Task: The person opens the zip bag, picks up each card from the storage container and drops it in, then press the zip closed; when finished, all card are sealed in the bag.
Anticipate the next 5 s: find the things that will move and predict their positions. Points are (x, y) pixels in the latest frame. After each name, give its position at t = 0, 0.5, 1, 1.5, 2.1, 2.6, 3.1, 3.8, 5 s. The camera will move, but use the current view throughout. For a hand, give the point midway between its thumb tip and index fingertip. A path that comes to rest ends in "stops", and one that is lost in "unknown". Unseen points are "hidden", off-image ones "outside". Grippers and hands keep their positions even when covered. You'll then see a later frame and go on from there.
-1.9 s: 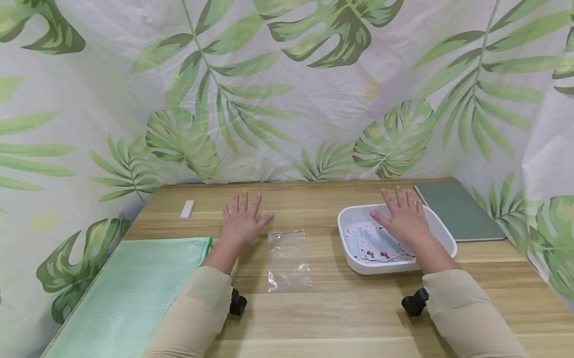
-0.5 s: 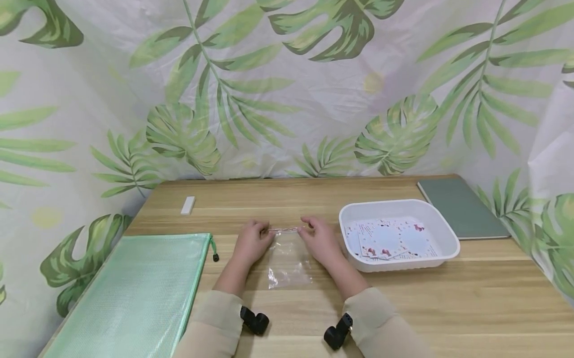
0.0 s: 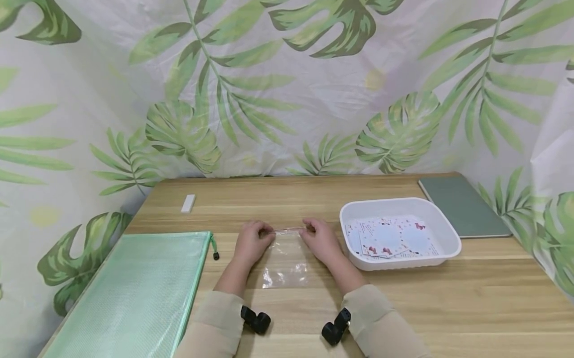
small clear zip bag: (286, 258) (280, 261) (287, 254) (293, 243) (295, 236) (295, 237) (299, 238) stops
left hand: (264, 232) (265, 224) (272, 214) (281, 216) (282, 221) (284, 221) (288, 223) stops
right hand: (291, 224) (287, 230) (295, 236) (294, 234) (291, 238) (292, 239) (293, 241) (296, 239) (305, 236)

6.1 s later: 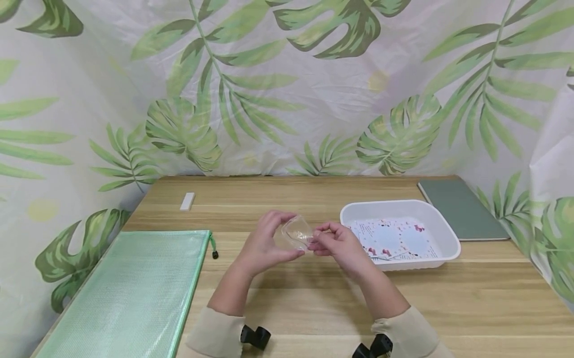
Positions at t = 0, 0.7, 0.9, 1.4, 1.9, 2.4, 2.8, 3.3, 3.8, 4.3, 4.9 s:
white and blue patterned card: (379, 238) (379, 238) (379, 238) (379, 239) (380, 238) (383, 236) (373, 207) (326, 220) (321, 230) (319, 231) (301, 238)
right hand: (304, 234) (332, 219) (356, 211) (369, 223) (369, 227) (374, 218) (378, 204) (338, 218) (332, 226) (327, 228) (311, 234)

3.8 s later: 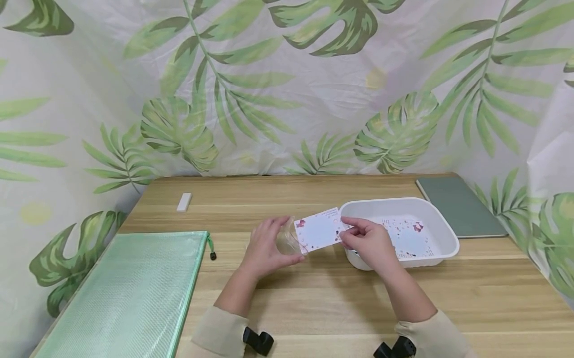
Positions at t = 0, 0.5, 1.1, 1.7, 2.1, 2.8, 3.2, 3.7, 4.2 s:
white and blue patterned card: (319, 230) (317, 231) (300, 238) (291, 241) stops
right hand: (331, 225) (325, 227) (309, 234) (293, 239) (293, 241) (297, 244) (337, 218) (360, 222) (363, 228)

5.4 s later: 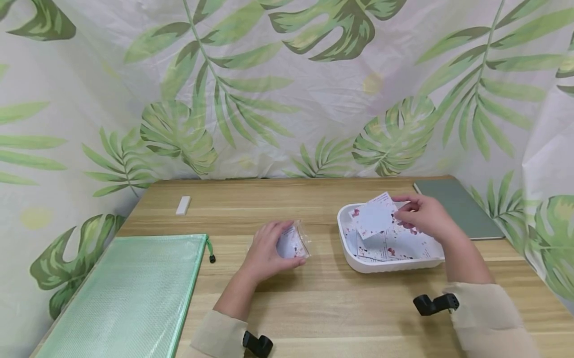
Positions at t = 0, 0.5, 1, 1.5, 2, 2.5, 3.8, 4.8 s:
white and blue patterned card: (376, 216) (336, 225) (325, 232) (322, 235) (304, 238) (293, 243) (290, 247) (289, 247)
right hand: (379, 208) (347, 219) (336, 226) (331, 228) (313, 231) (295, 238) (385, 234) (383, 226)

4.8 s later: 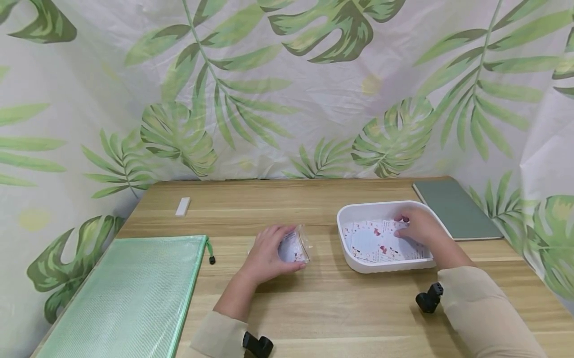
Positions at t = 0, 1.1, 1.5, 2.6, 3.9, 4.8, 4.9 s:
white and blue patterned card: (397, 239) (375, 212) (337, 228) (311, 241) (290, 246) stops
right hand: (382, 226) (380, 200) (347, 215) (319, 230) (327, 220) (376, 228) (375, 229)

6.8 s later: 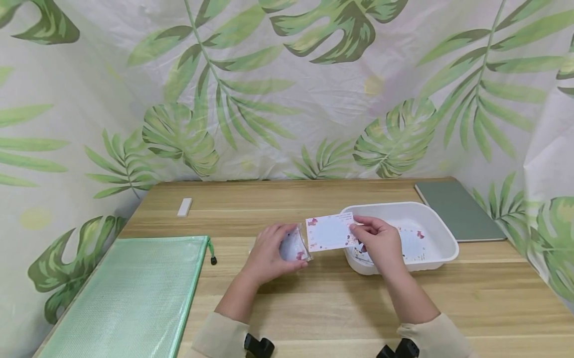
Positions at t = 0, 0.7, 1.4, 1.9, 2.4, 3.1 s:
white and blue patterned card: (331, 232) (323, 237) (314, 240) (297, 245) (293, 246) hidden
right hand: (340, 222) (333, 224) (319, 226) (299, 238) (293, 242) (353, 225)

